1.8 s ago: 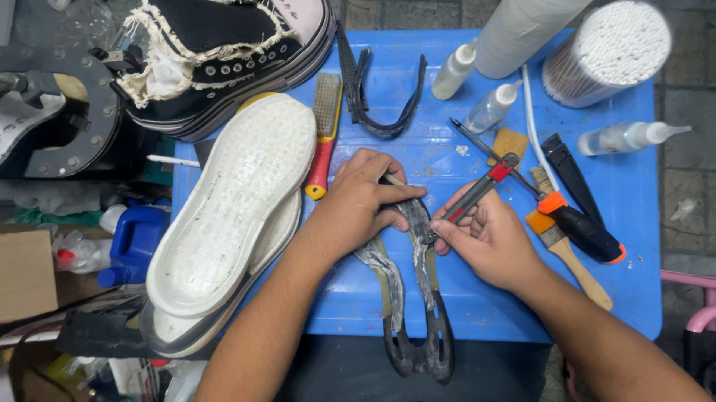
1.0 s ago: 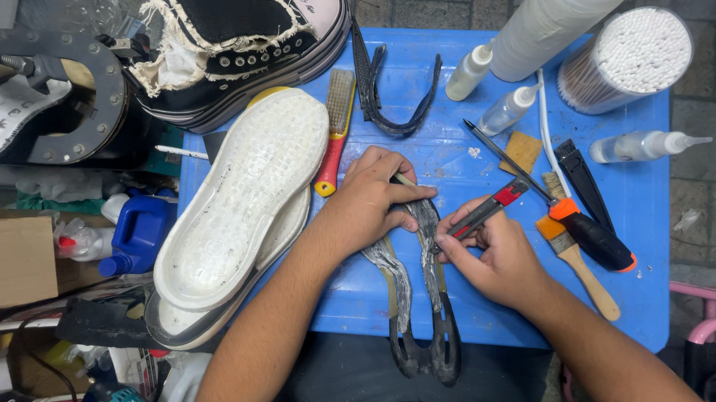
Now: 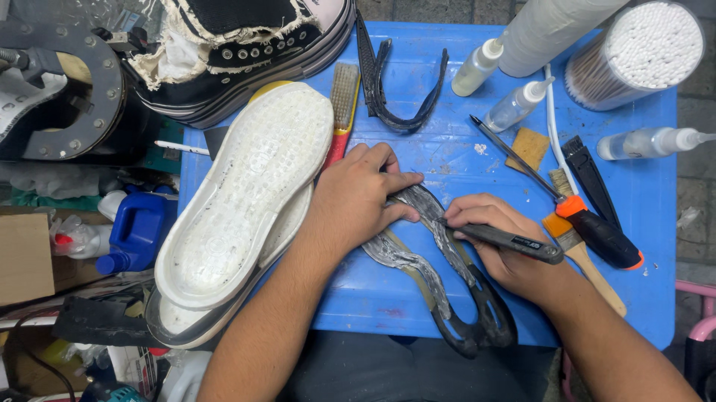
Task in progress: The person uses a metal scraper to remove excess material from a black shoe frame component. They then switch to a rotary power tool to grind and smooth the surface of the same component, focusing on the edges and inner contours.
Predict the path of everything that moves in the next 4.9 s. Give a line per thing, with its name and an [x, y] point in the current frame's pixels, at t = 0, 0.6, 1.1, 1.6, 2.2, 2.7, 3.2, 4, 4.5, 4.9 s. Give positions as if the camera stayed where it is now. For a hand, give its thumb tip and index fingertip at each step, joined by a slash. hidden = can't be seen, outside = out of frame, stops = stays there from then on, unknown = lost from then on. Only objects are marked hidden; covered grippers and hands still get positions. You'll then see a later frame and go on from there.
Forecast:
black shoe sole frame: [453, 255] [452, 254] [453, 255] [450, 257] [446, 257] [446, 256] [446, 257] [452, 257] [406, 266] [397, 251]
gray and red utility knife scraper: [503, 239] [490, 250] [482, 234] [520, 218] [508, 226] [508, 182] [510, 189] [570, 186] [590, 194] [529, 194]
left hand: [414, 222]/[419, 178] [413, 221]/[415, 179] [412, 221]/[416, 178] [412, 222]/[415, 181] [412, 223]/[418, 183] [413, 222]/[417, 183] [412, 222]/[414, 183] [414, 240]/[421, 201] [355, 268]/[348, 255] [384, 290]/[361, 293]
right hand: [460, 235]/[457, 220] [465, 245]/[447, 235] [451, 233]/[443, 222] [466, 228]/[472, 216] [457, 234]/[465, 223] [462, 210]/[477, 186] [464, 219]/[480, 194] [510, 207]/[538, 181] [524, 218]/[550, 188] [483, 221]/[492, 192]

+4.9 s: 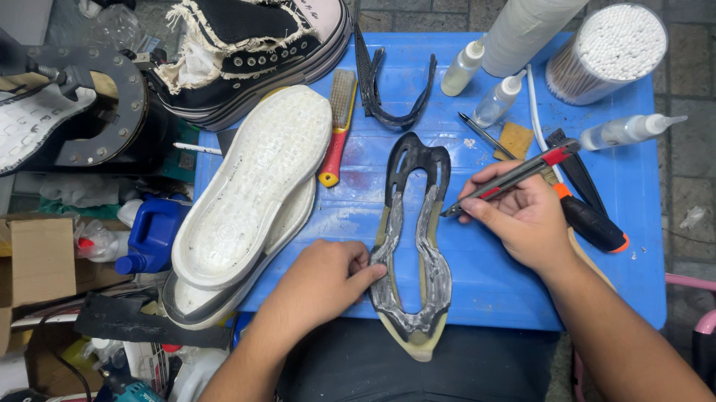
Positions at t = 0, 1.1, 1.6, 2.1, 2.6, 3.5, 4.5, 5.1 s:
black shoe sole frame: [395, 237] [402, 239] [407, 245] [406, 243] [403, 243] [409, 244] [415, 228] [415, 231]
gray and red utility knife scraper: [512, 179] [474, 167] [471, 167] [471, 171] [463, 184] [475, 223] [476, 212] [474, 213]
left hand: [383, 272]/[363, 276] [414, 195]/[404, 183] [416, 207]/[409, 177] [418, 201]/[410, 176] [417, 204]/[412, 177] [414, 204]/[409, 175] [419, 186]/[400, 167] [418, 189]/[402, 172]
right hand: [473, 206]/[479, 179] [444, 202]/[448, 163] [443, 202]/[439, 174] [439, 203]/[441, 183] [434, 218]/[433, 200] [432, 226]/[439, 210] [435, 215]/[428, 204] [435, 213]/[427, 204]

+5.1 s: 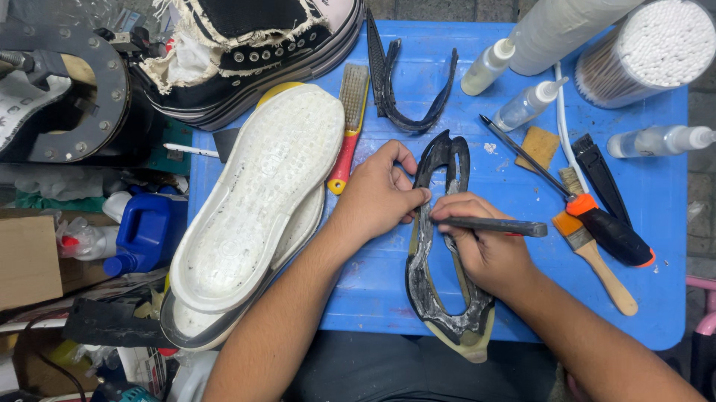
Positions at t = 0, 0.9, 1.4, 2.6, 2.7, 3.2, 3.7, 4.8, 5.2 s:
gray and red utility knife scraper: [490, 226] [492, 194] [489, 195] [509, 235] [510, 235] [511, 244] [511, 239] [501, 294] [505, 281]
left hand: [428, 195]/[411, 175] [431, 198]/[421, 185] [431, 197]/[420, 193] [427, 193]/[418, 190] [427, 193]/[417, 189] [427, 193]/[417, 190] [424, 192]/[418, 186] [433, 215]/[424, 164] [430, 217]/[425, 164]
right hand: [447, 223]/[438, 214] [446, 228]/[445, 216] [442, 227]/[443, 214] [446, 246]/[453, 236] [445, 242]/[451, 235] [448, 247]/[456, 240] [450, 245]/[458, 238] [445, 265]/[446, 250] [444, 261]/[451, 249]

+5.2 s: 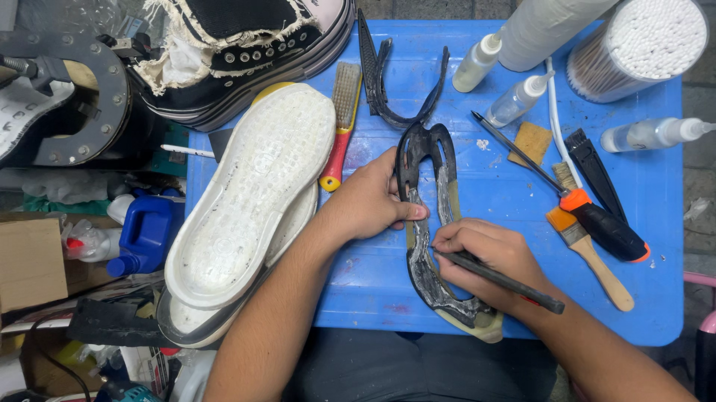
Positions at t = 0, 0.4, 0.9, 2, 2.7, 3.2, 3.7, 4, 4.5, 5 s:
gray and red utility knife scraper: [499, 280] [499, 276] [497, 273] [500, 272] [501, 291] [496, 284] [494, 282] [491, 288] [493, 284] [486, 303]
left hand: [425, 216]/[419, 163] [426, 215]/[420, 164] [423, 216]/[418, 162] [425, 214]/[417, 167] [428, 210]/[428, 196] stops
right hand: [438, 260]/[445, 248] [439, 260]/[446, 246] [437, 264]/[444, 253] [436, 259]/[449, 255] [441, 274]/[433, 261] [439, 278]/[434, 260] [442, 280]/[437, 268] [439, 285]/[434, 275] [441, 281]/[430, 269] [439, 293]/[436, 270]

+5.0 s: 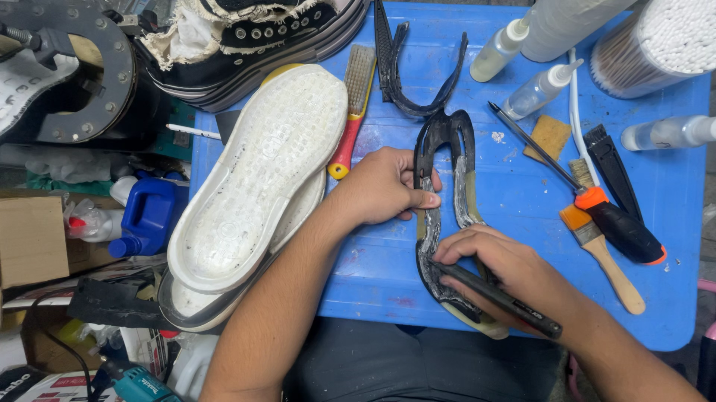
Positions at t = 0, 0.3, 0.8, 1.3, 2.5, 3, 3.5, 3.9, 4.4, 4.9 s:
black shoe sole frame: [431, 223] [428, 226] [423, 235] [416, 245] [439, 260] [430, 254] [431, 250] [432, 251] [433, 246] [451, 251]
gray and red utility knife scraper: [498, 297] [487, 300] [481, 298] [478, 304] [458, 241] [477, 229] [476, 225] [480, 226] [472, 226] [583, 193]
left hand: [435, 204]/[434, 190] [436, 204]/[434, 190] [435, 203]/[433, 190] [432, 203]/[430, 189] [432, 204]/[431, 192] [430, 203]/[429, 190] [429, 203]/[429, 189] [429, 200]/[430, 187] [433, 202]/[433, 188] [434, 191]/[438, 175]
right hand: [449, 285]/[446, 262] [436, 285]/[436, 262] [440, 279]/[438, 266] [430, 295]/[437, 285] [441, 275]/[444, 247] [454, 268]/[460, 245] [448, 261]/[457, 241] [455, 263]/[460, 244] [451, 266]/[455, 247] [533, 223]/[545, 197]

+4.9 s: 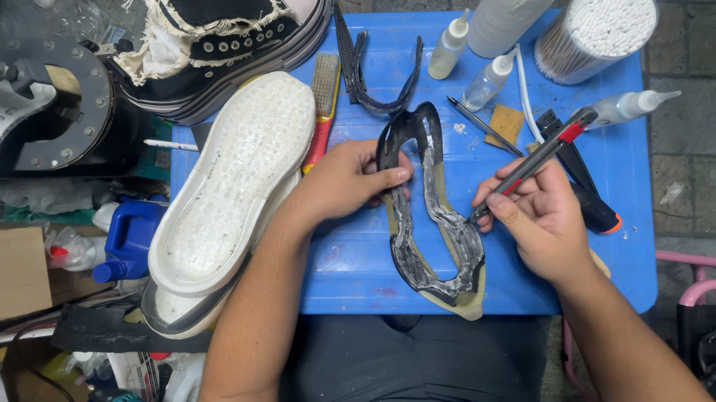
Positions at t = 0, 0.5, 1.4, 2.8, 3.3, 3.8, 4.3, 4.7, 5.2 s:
black shoe sole frame: [405, 212] [432, 188] [464, 166] [341, 276] stops
gray and red utility knife scraper: [533, 164] [534, 151] [574, 160] hidden hidden [369, 286] hidden hidden hidden
teal and black rotary tool: [125, 398] [125, 398] [125, 398] [125, 398] [165, 353] [313, 317] [416, 260] [426, 213] [483, 190]
left hand: [403, 181]/[406, 167] [416, 167]/[399, 144] [402, 127]/[332, 39] [80, 320]/[72, 311] [175, 336]/[132, 345] [321, 349]/[287, 275] [373, 172]/[391, 132] [431, 106]/[423, 84] [492, 312]/[467, 153]
right hand: [496, 201]/[504, 175] [495, 182]/[504, 157] [510, 195]/[537, 181] [496, 189]/[506, 168] [448, 204]/[452, 185] [345, 338]/[312, 259] [439, 269]/[372, 237] [449, 232]/[412, 187] [505, 176]/[451, 174]

